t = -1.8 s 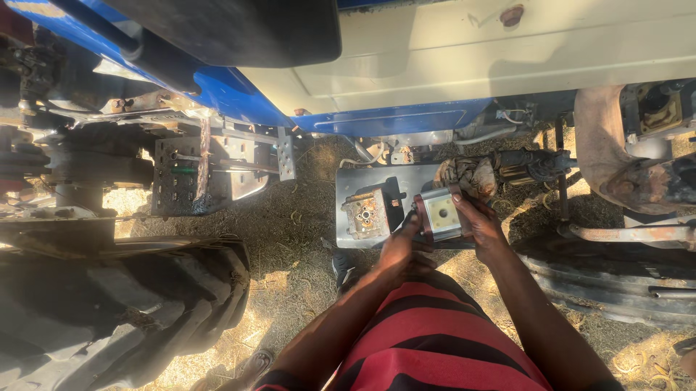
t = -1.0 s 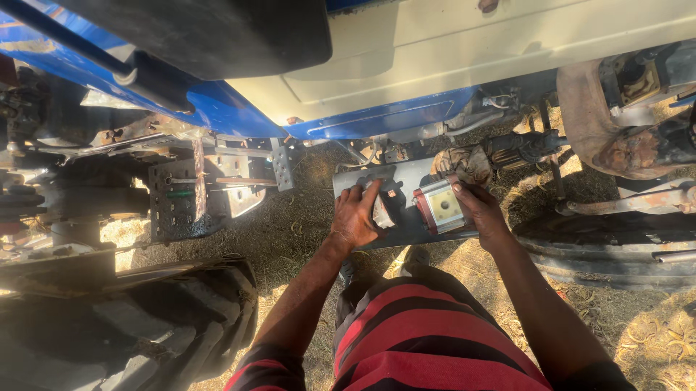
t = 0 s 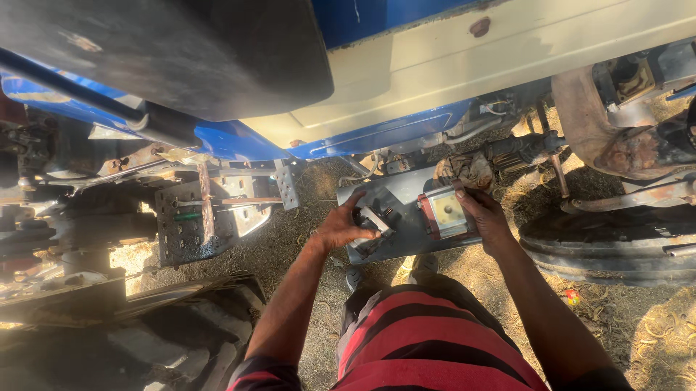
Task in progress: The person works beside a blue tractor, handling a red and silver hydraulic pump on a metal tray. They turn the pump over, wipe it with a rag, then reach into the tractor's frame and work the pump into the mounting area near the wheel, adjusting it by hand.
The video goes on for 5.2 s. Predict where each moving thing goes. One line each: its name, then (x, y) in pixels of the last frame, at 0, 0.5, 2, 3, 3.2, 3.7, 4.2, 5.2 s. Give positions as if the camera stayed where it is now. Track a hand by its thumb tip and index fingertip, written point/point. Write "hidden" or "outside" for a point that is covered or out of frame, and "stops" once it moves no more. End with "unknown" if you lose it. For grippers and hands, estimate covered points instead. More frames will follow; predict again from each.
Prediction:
yellowish square port sticker: (448, 209) (448, 207) (450, 209) (454, 213) (453, 211) (447, 216) (438, 217) (434, 211)
left hand: (377, 238)/(361, 192) (377, 241)/(362, 206) (440, 224)/(431, 196) (442, 202)/(436, 200) (441, 207)/(433, 203) (438, 208)/(424, 215) (429, 212)/(414, 218) (435, 213)/(422, 227)

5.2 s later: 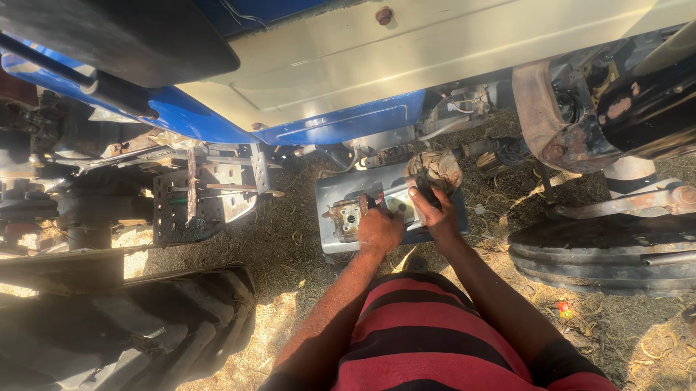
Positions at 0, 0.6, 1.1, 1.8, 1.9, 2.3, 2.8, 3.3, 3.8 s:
red and silver hydraulic pump: (400, 207) (401, 208) (400, 208) (399, 210) (401, 209) (411, 206) (410, 202) (412, 206) (414, 208)
left hand: (401, 209)/(391, 223) (399, 206)/(401, 220) (395, 216)/(389, 222) (397, 214)/(391, 219) (398, 214)/(393, 219) (404, 212)/(396, 198) (415, 205)/(392, 187) (413, 214)/(399, 192) (408, 212)/(407, 208)
right hand: (414, 194)/(426, 188) (413, 195)/(414, 191) (411, 199)/(422, 192) (410, 204)/(417, 198) (413, 205)/(421, 197) (425, 203)/(425, 196) (424, 204)/(428, 195) stops

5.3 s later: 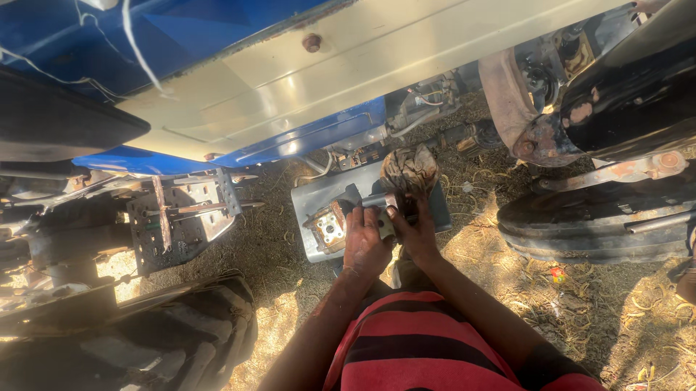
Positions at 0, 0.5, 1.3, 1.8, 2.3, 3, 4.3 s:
left hand: (388, 236)/(378, 209) (390, 240)/(379, 214) (388, 247)/(378, 227) (395, 251)/(383, 219) (393, 245)/(388, 219) (387, 246)/(386, 225) (381, 255)/(379, 248)
right hand: (392, 211)/(404, 193) (388, 218)/(402, 198) (390, 221)/(399, 205) (395, 218)/(400, 205) (394, 217)/(398, 206) (394, 216)/(402, 204) (380, 225)/(398, 210)

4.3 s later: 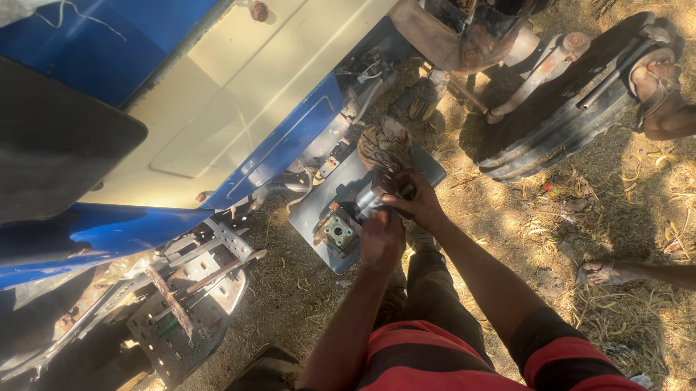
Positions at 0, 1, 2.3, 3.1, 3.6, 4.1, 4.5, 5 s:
red and silver hydraulic pump: (375, 198) (384, 187) (385, 178) stops
yellowish square port sticker: hidden (324, 265) (330, 272) (325, 276) (320, 274) (313, 266) (325, 252) (338, 229)
left hand: (403, 226)/(398, 218) (323, 259)/(321, 255) (325, 268)/(325, 262) (324, 277)/(317, 266) (320, 277)/(317, 263) (311, 272)/(302, 261) (322, 257)/(320, 254) (334, 232)/(326, 226)
right hand: (387, 200)/(395, 181) (396, 169)/(394, 158) (391, 158)/(389, 154) (399, 158)/(402, 155) (408, 157)/(410, 151) (422, 164)/(428, 154) (436, 177)/(442, 167) (448, 205)/(453, 192)

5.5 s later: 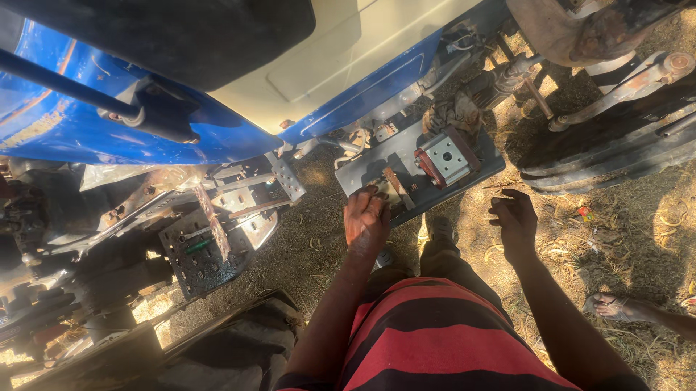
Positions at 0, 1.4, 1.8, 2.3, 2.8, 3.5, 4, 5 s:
old rusty hydraulic pump: (393, 192) (393, 195) (390, 186) (377, 179) (380, 212) (375, 198) (372, 203) (392, 199)
left hand: (387, 204)/(385, 194) (402, 221)/(386, 171) (402, 213)/(402, 166) (388, 194)/(370, 151) (372, 207)/(383, 195) (368, 178)/(368, 184) (358, 189)/(359, 190) (417, 193)/(387, 166)
right hand: (495, 202)/(502, 191) (489, 204)/(495, 189) (451, 222)/(457, 202) (389, 215)/(396, 188) (380, 236)/(395, 179) (365, 215)/(388, 166) (364, 225)/(384, 173) (480, 171)/(481, 145)

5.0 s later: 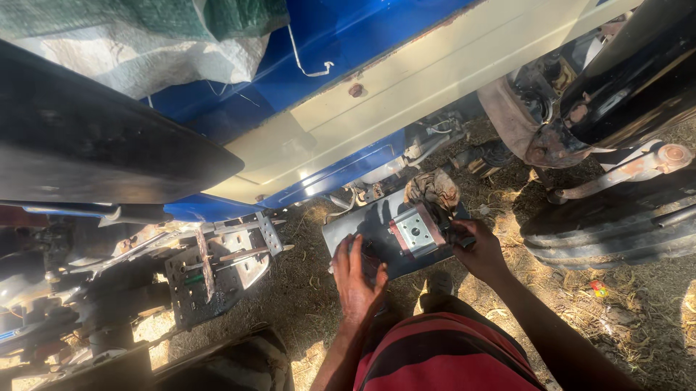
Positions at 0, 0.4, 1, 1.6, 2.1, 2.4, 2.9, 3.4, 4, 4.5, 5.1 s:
red and silver hydraulic pump: (416, 231) (427, 228) (401, 223) (405, 223) (423, 233) (423, 234) (420, 232) (420, 232) (420, 232) (420, 232) hidden
dirty brown rag: (432, 189) (432, 189) (433, 190) (488, 191) (554, 234) (541, 245) (517, 257) (457, 286) (362, 346) outside (401, 379)
left hand: (385, 263)/(357, 235) (430, 248)/(435, 197) (411, 241)/(393, 197) (418, 241)/(403, 200) (439, 261)/(436, 214) (438, 259)/(439, 209) (434, 264)/(433, 207) (430, 297)/(419, 273) (333, 355)/(359, 351) (329, 387)/(352, 378) (394, 380)/(394, 374)
right hand: (454, 245)/(455, 221) (451, 247)/(453, 223) (439, 252)/(431, 208) (516, 203)/(516, 195) (577, 244)/(579, 239) (562, 255)/(563, 253) (538, 264)/(538, 255) (484, 309)/(485, 306) (378, 379)/(369, 370) outside (369, 319)/(361, 305)

